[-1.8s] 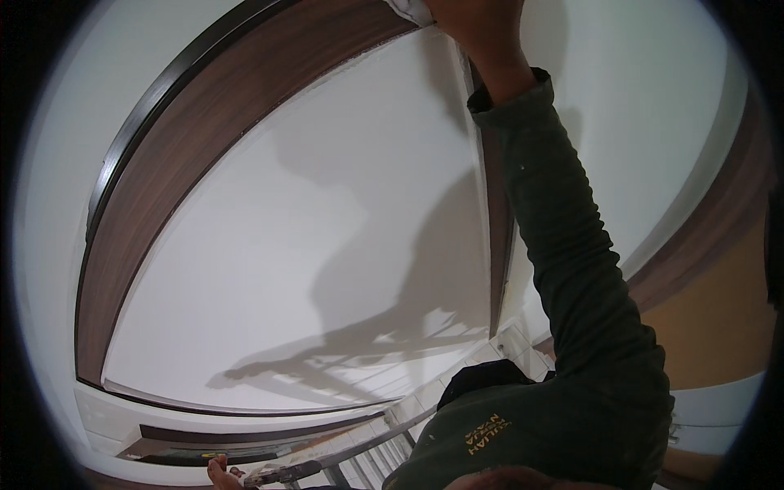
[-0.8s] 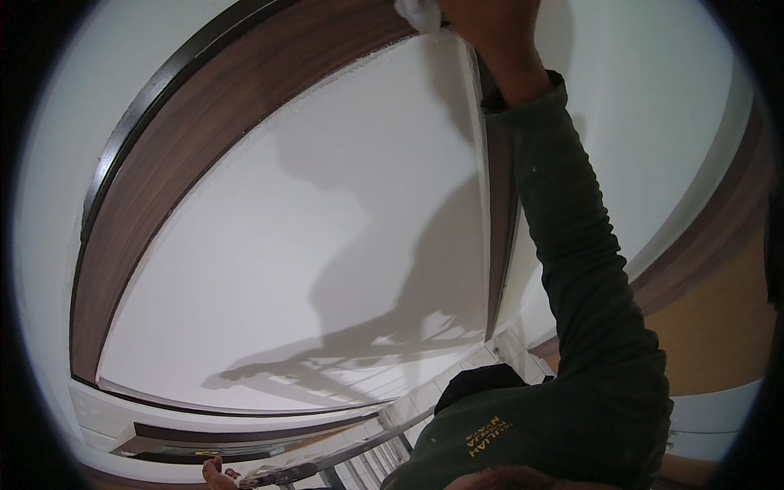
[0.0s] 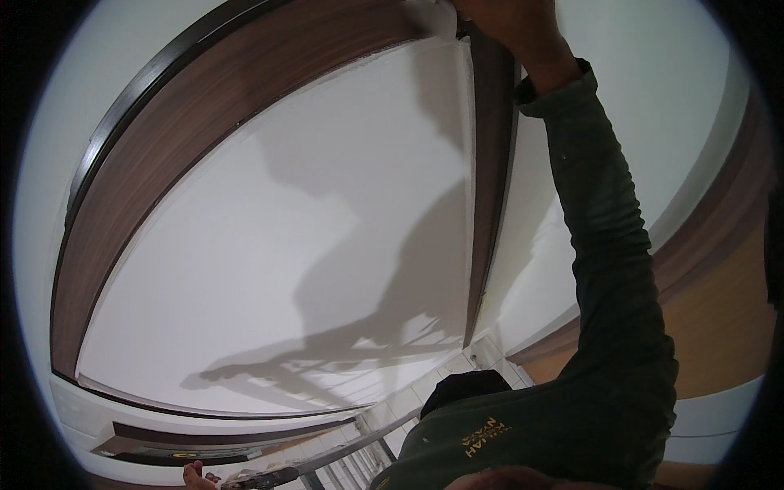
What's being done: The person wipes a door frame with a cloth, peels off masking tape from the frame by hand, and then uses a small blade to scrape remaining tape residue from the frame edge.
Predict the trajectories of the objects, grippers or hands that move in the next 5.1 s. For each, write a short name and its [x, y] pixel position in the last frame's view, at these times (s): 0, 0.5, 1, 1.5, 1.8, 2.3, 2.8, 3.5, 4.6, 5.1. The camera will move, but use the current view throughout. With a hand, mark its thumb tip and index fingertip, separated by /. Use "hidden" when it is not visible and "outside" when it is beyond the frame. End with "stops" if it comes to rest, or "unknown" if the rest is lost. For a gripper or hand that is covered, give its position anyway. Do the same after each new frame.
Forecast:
white cloth: [431, 17] [437, 15] [425, 17] [439, 15] [407, 10] [389, 3] [355, 13] [335, 18] [350, 11] [422, 3]

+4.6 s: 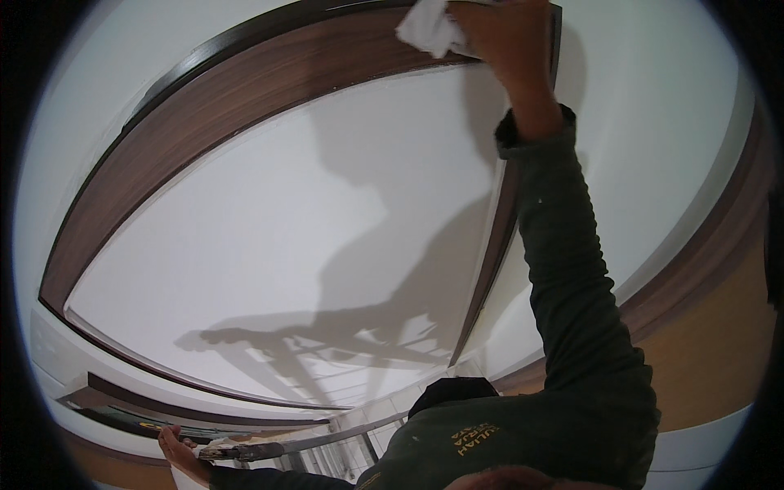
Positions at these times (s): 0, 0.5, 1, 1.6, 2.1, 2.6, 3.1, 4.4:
white cloth: [429, 27] [483, 34] [397, 33] [404, 35] [405, 34] [386, 36] [399, 29] [365, 37]
right hand: outside [507, 15]/outside [422, 11]/outside [428, 8]/outside [427, 4]/outside [418, 5]/outside [419, 5]/outside [383, 12]/outside

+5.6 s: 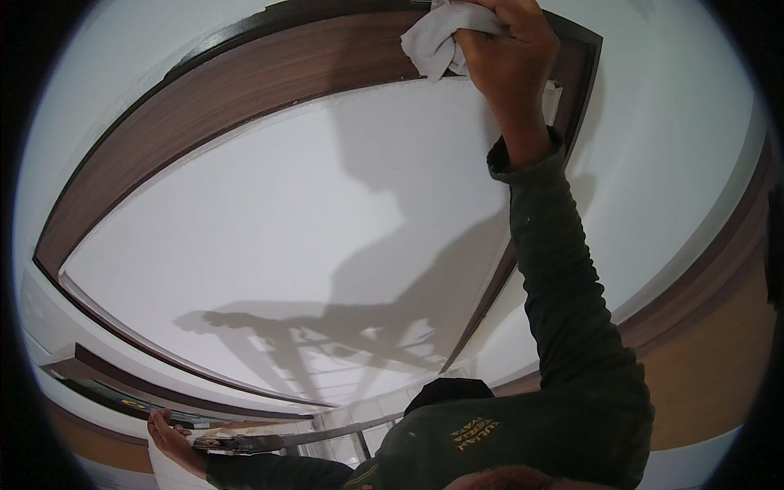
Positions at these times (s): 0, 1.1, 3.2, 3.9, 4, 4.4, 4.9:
white cloth: [437, 38] [409, 38] [388, 37] [537, 49] [526, 47] [533, 53] [524, 56]
right hand: [460, 11]/outside [437, 15]/outside [409, 18]/outside [558, 38]/[563, 19] [548, 39]/[554, 20] [556, 44]/[565, 27] [556, 40]/[562, 24]

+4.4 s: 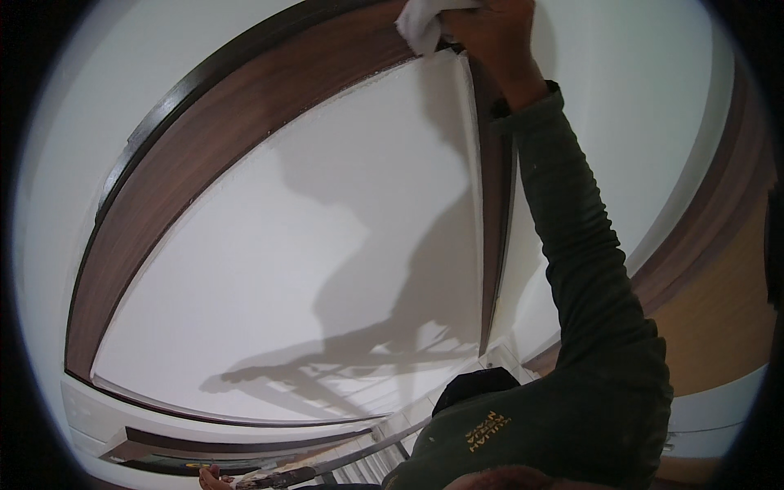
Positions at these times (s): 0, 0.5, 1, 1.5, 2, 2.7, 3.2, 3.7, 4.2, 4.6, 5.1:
white cloth: [421, 22] [413, 30] [406, 31] [378, 33] [412, 19] [394, 275] [298, 422] [316, 449] [330, 445] [310, 448] outside
small metal blade: hidden hidden hidden hidden hidden hidden hidden hidden [293, 426] [268, 406] [205, 419]
left hand: [200, 473]/[210, 464] [201, 473]/[210, 464] [199, 476]/[212, 467] [195, 471]/[204, 467] [201, 462]/[204, 460] outside [276, 440]/[251, 396] [320, 439]/[259, 408] [336, 433]/[258, 405] [330, 442]/[241, 420] outside
right hand: [446, 1]/outside outside outside [398, 6]/outside [428, 5]/outside [393, 263]/[384, 247] [300, 407]/[272, 404] [305, 406]/[275, 399] [290, 422]/[282, 418] [275, 406]/[274, 408] [215, 424]/[213, 426]

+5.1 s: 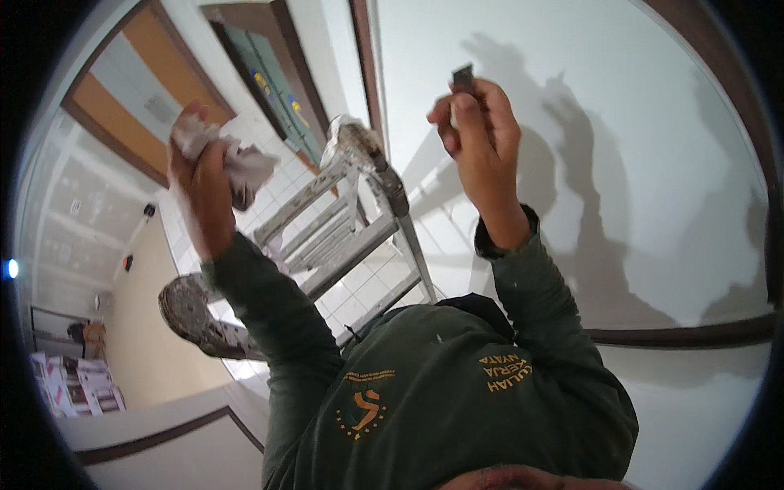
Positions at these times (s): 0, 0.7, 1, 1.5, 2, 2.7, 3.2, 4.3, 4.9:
white cloth: [233, 162] [294, 190] [297, 205] [302, 204] [317, 199] [300, 199] [314, 213] [325, 228] [321, 219]
small metal blade: [463, 80] [310, 234] [328, 226] [324, 227] [335, 225] [326, 231] [338, 241] stops
left hand: [218, 145]/[203, 107] [295, 182]/[293, 178] [298, 185]/[297, 197] [294, 184]/[283, 182] [303, 192]/[296, 196] [293, 191]/[289, 203] [304, 203]/[302, 205] [316, 207]/[310, 209] [314, 201]/[306, 202]
right hand: [467, 95]/[451, 91] [337, 238]/[318, 227] [347, 226]/[343, 222] [337, 227]/[344, 220] [349, 222]/[350, 219] [351, 243]/[350, 240] [358, 246]/[359, 245] stops

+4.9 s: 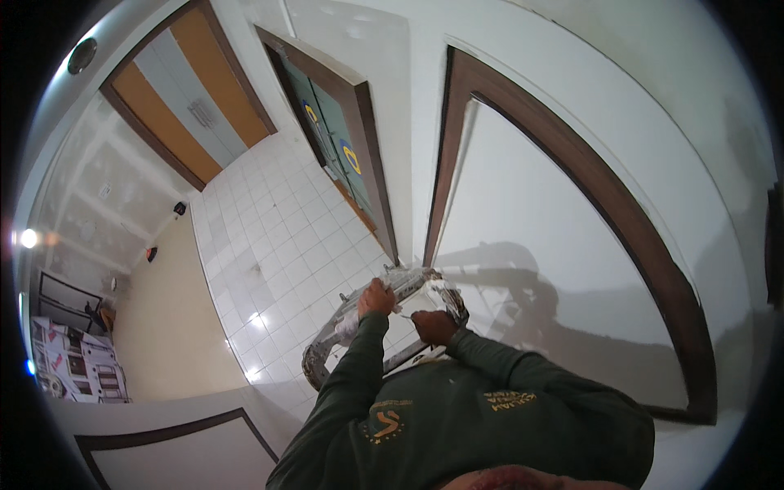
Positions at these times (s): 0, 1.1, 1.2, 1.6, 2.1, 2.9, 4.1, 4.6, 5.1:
white cloth: [392, 301] [398, 310] [403, 307] [406, 283] [394, 289] stops
small metal blade: [405, 317] [439, 288] [441, 284] [444, 276] [440, 294] [671, 322] [682, 306] [683, 301] [681, 316]
left hand: [388, 288]/[380, 286] [389, 294]/[390, 292] [389, 283]/[395, 286] [392, 262]/[386, 267] [373, 273]/[354, 266] [387, 265]/[384, 270] stops
right hand: [417, 323]/[417, 321] [443, 300]/[434, 293] [446, 296]/[438, 294] [448, 287]/[438, 289] [449, 300]/[439, 298] [665, 330]/[665, 325] [677, 313]/[678, 310] [677, 310]/[678, 305] [679, 306]/[687, 305]

